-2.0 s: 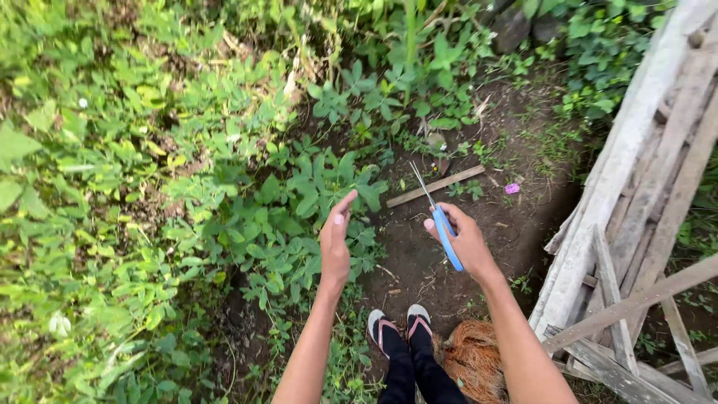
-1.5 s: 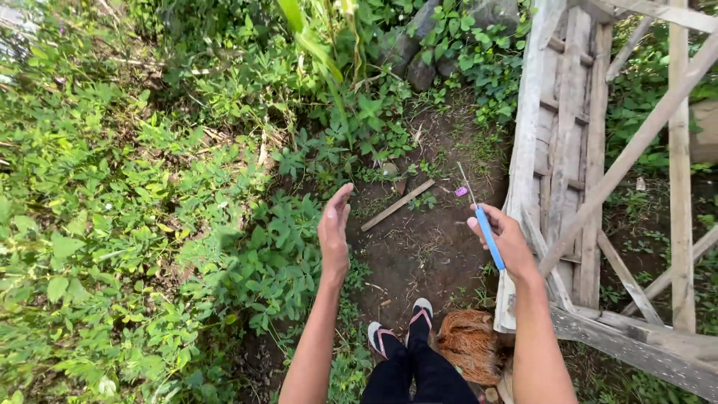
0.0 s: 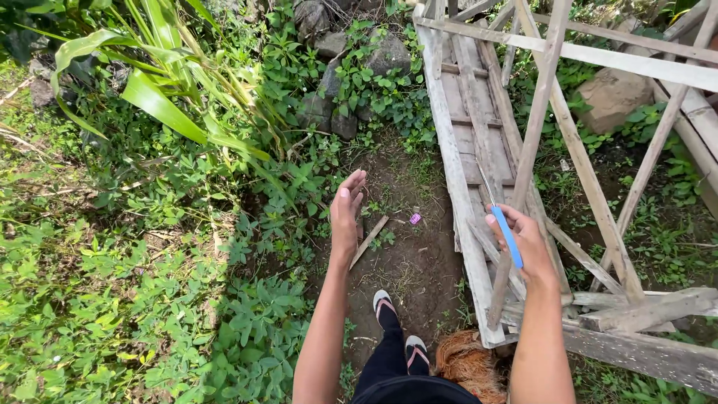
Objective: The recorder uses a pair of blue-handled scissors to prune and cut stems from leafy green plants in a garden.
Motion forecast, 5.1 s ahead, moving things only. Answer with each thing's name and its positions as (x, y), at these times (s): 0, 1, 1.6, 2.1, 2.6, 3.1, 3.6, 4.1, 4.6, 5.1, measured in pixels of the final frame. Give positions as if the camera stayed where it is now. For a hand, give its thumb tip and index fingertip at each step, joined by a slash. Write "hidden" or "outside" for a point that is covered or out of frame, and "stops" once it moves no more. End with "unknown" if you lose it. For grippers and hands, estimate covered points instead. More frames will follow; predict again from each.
blue-handled scissors: (497, 212) (466, 72) outside outside outside outside outside stops
left hand: (343, 188)/(357, 170) (326, 42)/(334, 36) outside outside outside outside outside outside stops
right hand: (488, 220)/(488, 209) (458, 73)/(458, 72) outside outside outside outside outside stops

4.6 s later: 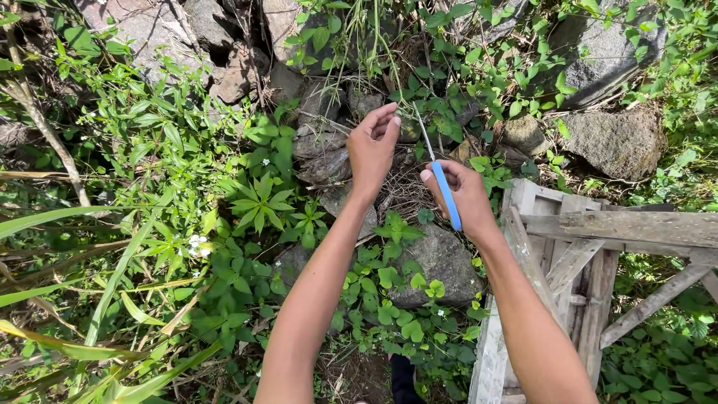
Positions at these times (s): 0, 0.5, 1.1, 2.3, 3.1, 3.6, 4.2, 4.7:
blue-handled scissors: (435, 166) (436, 168) (429, 162) (425, 168) (433, 218) (404, 303) outside outside
left hand: (395, 120)/(392, 104) (403, 122)/(401, 107) (399, 128)/(397, 114) (383, 131)/(381, 122) (373, 154)/(367, 140) (318, 248)/(312, 225) outside outside
right hand: (423, 174)/(425, 172) (423, 175)/(426, 175) (416, 168)/(418, 178) (414, 177)/(416, 179) (421, 231)/(416, 220) (386, 325)/(383, 300) outside outside

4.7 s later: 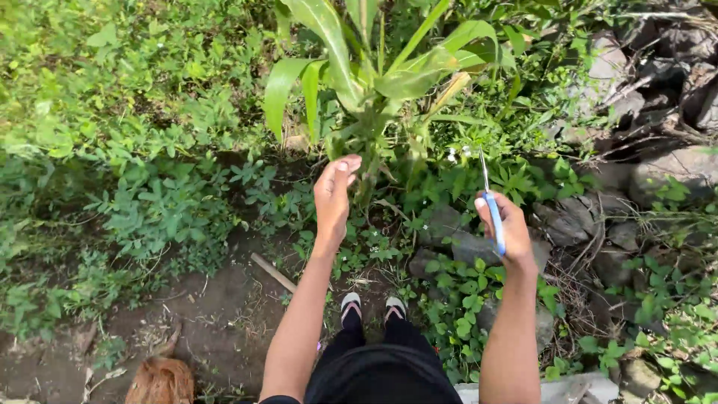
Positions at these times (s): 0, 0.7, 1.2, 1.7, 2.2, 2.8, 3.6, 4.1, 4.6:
blue-handled scissors: (489, 199) (349, 189) (209, 212) (102, 249) outside outside outside outside outside
left hand: (341, 164)/(356, 159) (181, 277)/(192, 259) outside outside outside outside outside outside outside
right hand: (477, 203)/(475, 199) (341, 199)/(342, 195) (201, 223)/(205, 218) (96, 263)/(103, 255) outside/(2, 251) outside outside outside outside

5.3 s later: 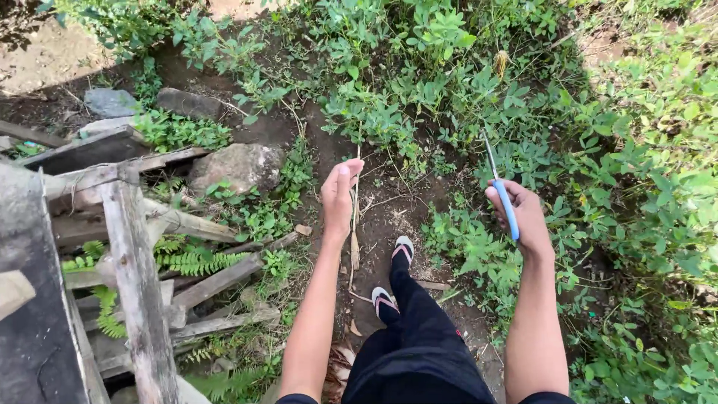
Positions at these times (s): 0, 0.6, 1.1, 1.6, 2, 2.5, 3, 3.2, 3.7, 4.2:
blue-handled scissors: (498, 184) (454, 123) (425, 105) (419, 125) (418, 124) (415, 119) (414, 120) (413, 124) (415, 128) (413, 110)
left hand: (342, 166)/(359, 162) (374, 96)/(384, 98) (382, 74)/(387, 75) (398, 98)/(401, 97) (405, 105)/(404, 102) (409, 108)/(409, 105) (408, 111)/(409, 108) (405, 108)/(407, 105) (395, 92)/(398, 92) (372, 73)/(382, 77)
right hand: (488, 192)/(486, 186) (445, 128)/(446, 124) (417, 105)/(420, 110) (413, 124)/(416, 129) (412, 123)/(414, 128) (410, 116)/(409, 124) (409, 120)/(408, 125) (408, 124)/(409, 127) (409, 129)/(411, 131) (406, 112)/(409, 113)

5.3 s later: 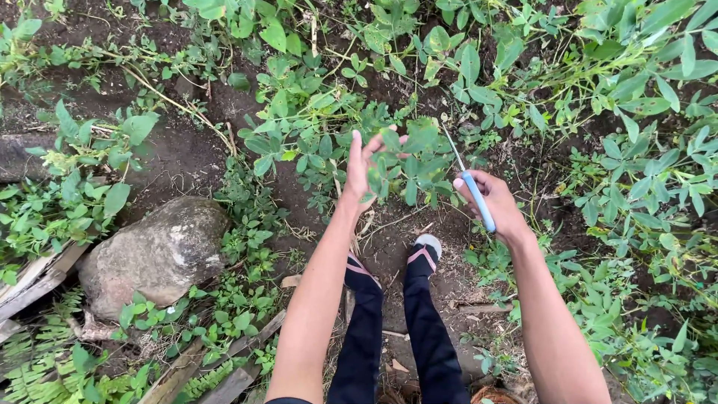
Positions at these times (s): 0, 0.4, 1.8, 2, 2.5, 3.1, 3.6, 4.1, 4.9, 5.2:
blue-handled scissors: (467, 177) (481, 184) outside hidden hidden hidden hidden hidden outside outside
left hand: (354, 131)/(394, 125) (372, 138)/(388, 123) unknown
right hand: (455, 184)/(454, 181) (469, 194)/(465, 187) outside unknown

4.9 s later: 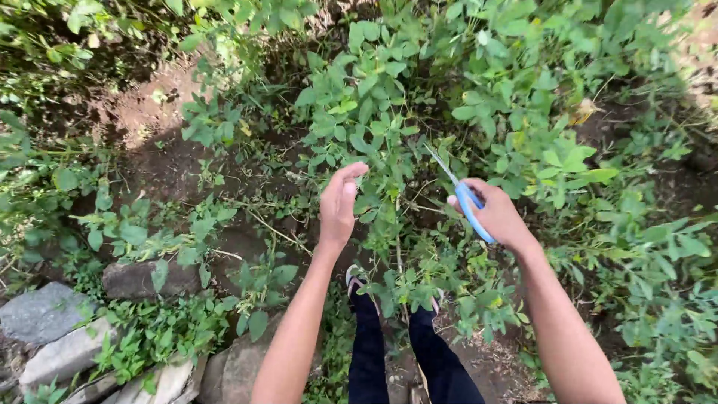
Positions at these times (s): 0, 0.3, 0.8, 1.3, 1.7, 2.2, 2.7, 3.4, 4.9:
blue-handled scissors: (461, 189) (427, 176) (416, 156) (419, 164) (412, 163) (414, 167) (458, 184) outside (432, 200)
left hand: (350, 183)/(361, 166) (357, 156)/(361, 141) (372, 134)/(375, 124) (377, 128)/(379, 120) (375, 133)/(379, 125) (367, 138)/(373, 130) (307, 147)/(327, 127) outside/(191, 375) (394, 161)/(396, 154)
right hand: (450, 202)/(458, 192) (416, 185)/(430, 178) (404, 162)/(419, 158) (408, 171)/(425, 162) (401, 170)/(417, 164) (406, 171)/(412, 170) (444, 194)/(443, 185) outside/(579, 361) (423, 206)/(428, 200)

